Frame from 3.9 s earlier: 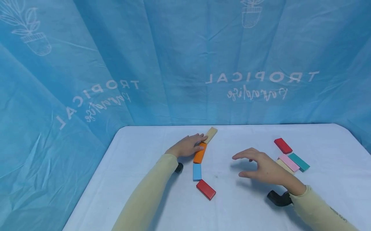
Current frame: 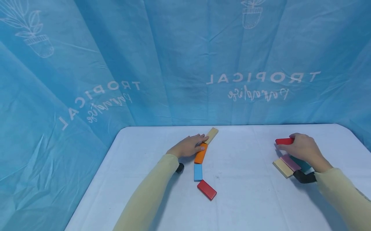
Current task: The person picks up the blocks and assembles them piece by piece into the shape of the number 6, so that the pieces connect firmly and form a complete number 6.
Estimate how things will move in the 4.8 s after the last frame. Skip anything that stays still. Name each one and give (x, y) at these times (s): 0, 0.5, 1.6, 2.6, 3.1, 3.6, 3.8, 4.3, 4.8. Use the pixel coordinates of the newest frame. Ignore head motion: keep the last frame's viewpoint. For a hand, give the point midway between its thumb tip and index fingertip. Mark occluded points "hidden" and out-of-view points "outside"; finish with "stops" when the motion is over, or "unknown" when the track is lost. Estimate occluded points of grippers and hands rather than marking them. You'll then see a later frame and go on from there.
red block: (285, 142) (283, 143) (256, 170) (241, 185) (235, 189) (230, 191) stops
right hand: (281, 145) (277, 144) (250, 171) (235, 186) (228, 191) (224, 194) (222, 195) stops

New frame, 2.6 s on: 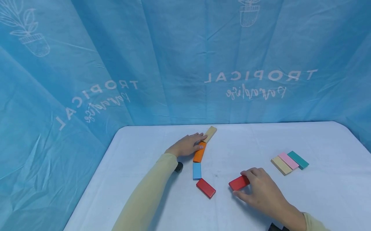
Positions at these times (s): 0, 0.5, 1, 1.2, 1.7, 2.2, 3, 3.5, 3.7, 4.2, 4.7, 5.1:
red block: (239, 183) (234, 187) (229, 189) (227, 190) (227, 191) (227, 189) (223, 190) (226, 190) stops
right hand: (233, 185) (227, 190) (222, 192) (221, 193) (220, 193) (219, 192) (209, 188) (223, 179) (231, 174) (257, 163) (269, 162) (273, 164)

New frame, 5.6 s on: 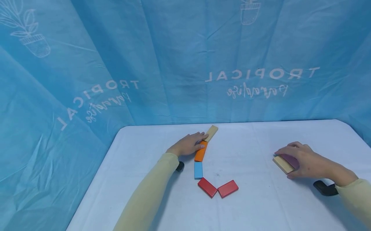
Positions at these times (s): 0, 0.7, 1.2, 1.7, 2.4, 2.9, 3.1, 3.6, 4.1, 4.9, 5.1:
plain wooden block: (283, 165) (279, 162) (274, 159) (266, 161) (254, 164) (246, 168) (244, 169) (241, 171) stops
right hand: (275, 165) (271, 163) (265, 160) (258, 161) (247, 165) (239, 168) (237, 170) (233, 172) stops

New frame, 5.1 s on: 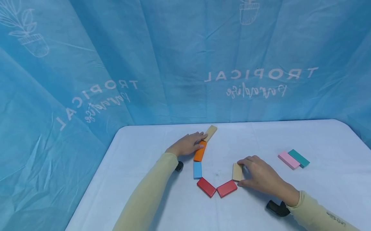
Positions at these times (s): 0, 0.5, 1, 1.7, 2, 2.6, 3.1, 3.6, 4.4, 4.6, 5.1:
pink block: (289, 160) (289, 160) (289, 160) (289, 160) (289, 160) (289, 160) (289, 160) (289, 160) (287, 159) (285, 157) (274, 156)
right hand: (234, 173) (234, 174) (240, 168) (268, 154) (274, 153) (279, 154) (280, 160) (281, 161) (279, 159) (277, 158) (267, 157)

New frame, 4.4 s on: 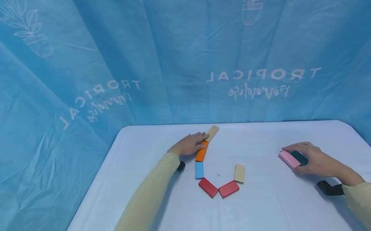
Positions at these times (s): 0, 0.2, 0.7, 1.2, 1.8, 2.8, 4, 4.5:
pink block: (289, 159) (288, 158) (277, 156) (265, 155) (252, 155) (242, 155) (237, 154) (237, 154)
right hand: (282, 159) (279, 158) (269, 157) (258, 157) (245, 155) (234, 155) (230, 154) (230, 155)

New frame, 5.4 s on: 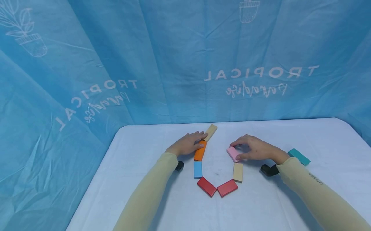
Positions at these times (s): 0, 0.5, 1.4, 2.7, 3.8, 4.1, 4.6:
right hand: (228, 153) (229, 152) (239, 149) (283, 152) (289, 158) stops

